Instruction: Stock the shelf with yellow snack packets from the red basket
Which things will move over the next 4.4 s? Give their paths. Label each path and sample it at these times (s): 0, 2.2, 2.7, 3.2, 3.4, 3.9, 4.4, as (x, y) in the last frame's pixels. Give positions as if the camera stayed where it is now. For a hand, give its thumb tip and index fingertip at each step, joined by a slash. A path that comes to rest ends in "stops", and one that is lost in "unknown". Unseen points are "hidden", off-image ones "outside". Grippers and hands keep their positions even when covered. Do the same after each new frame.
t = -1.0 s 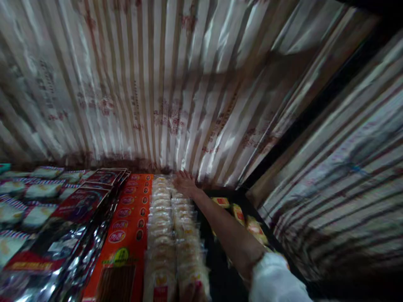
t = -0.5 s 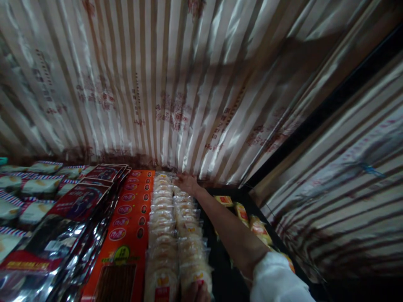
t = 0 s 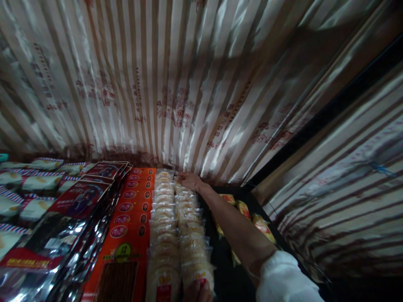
right hand: (176, 180)/(175, 179) (159, 173)/(162, 170) (159, 175)/(160, 177) (165, 167)/(164, 165) (181, 173)/(178, 171) (223, 278)/(219, 251) (220, 247)/(211, 228)

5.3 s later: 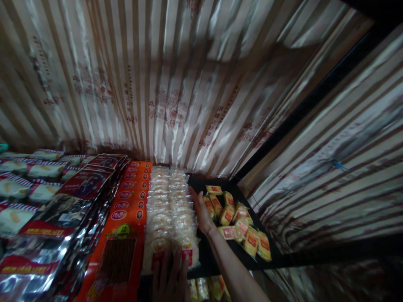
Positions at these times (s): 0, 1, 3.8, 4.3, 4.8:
red basket of yellow snack packets: (208, 289) (208, 289) outside outside outside
left hand: (187, 275)/(187, 257) (184, 267)/(188, 255) outside outside outside

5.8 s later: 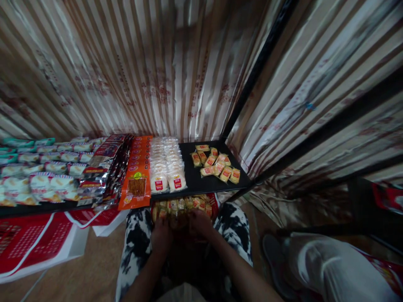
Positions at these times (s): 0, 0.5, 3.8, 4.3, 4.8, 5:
yellow snack packet: (202, 148) (202, 148) (202, 148) (201, 148) (196, 148) (193, 148)
right hand: (191, 214)/(188, 214) (192, 203)/(188, 198) (193, 141)/(191, 139) (205, 150)/(200, 146) (201, 148)/(196, 148) (199, 147)/(192, 148)

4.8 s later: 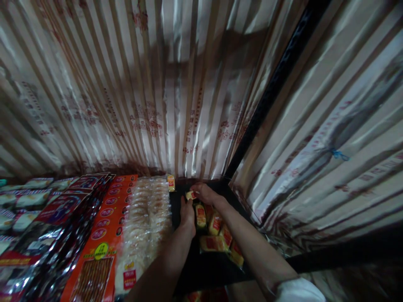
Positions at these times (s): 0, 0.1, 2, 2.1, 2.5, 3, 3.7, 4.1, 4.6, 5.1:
yellow snack packet: (190, 195) (186, 197) (170, 183) (171, 183) (170, 183) (171, 187) stops
yellow snack packet: (212, 243) (212, 243) (212, 243) (212, 243) (212, 243) (212, 243) (205, 240) (198, 222) (177, 197) (173, 192)
right hand: (197, 195)/(190, 195) (194, 195)/(185, 194) (172, 188)/(172, 183) (172, 188)/(171, 183) (171, 188)/(172, 181) (191, 192)/(188, 187) (220, 250)/(220, 235) (200, 234)/(200, 228) (179, 204)/(177, 197) (176, 198)/(174, 192)

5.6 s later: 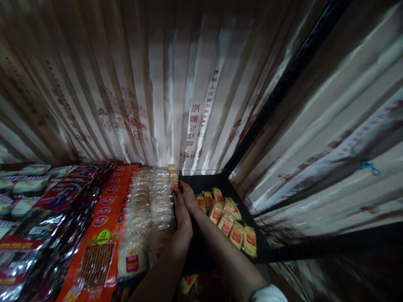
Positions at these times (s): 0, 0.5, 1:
right hand: (176, 188)/(177, 182) (186, 197)/(180, 189) (202, 203)/(200, 203)

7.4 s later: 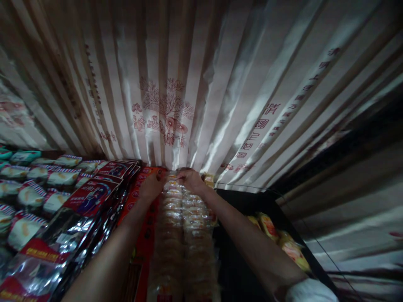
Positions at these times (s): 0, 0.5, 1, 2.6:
left hand: (166, 178)/(162, 181) (167, 187)/(168, 185) unknown
right hand: (179, 181)/(176, 181) (176, 184)/(176, 183) (179, 185)/(177, 184) (177, 197)/(175, 197)

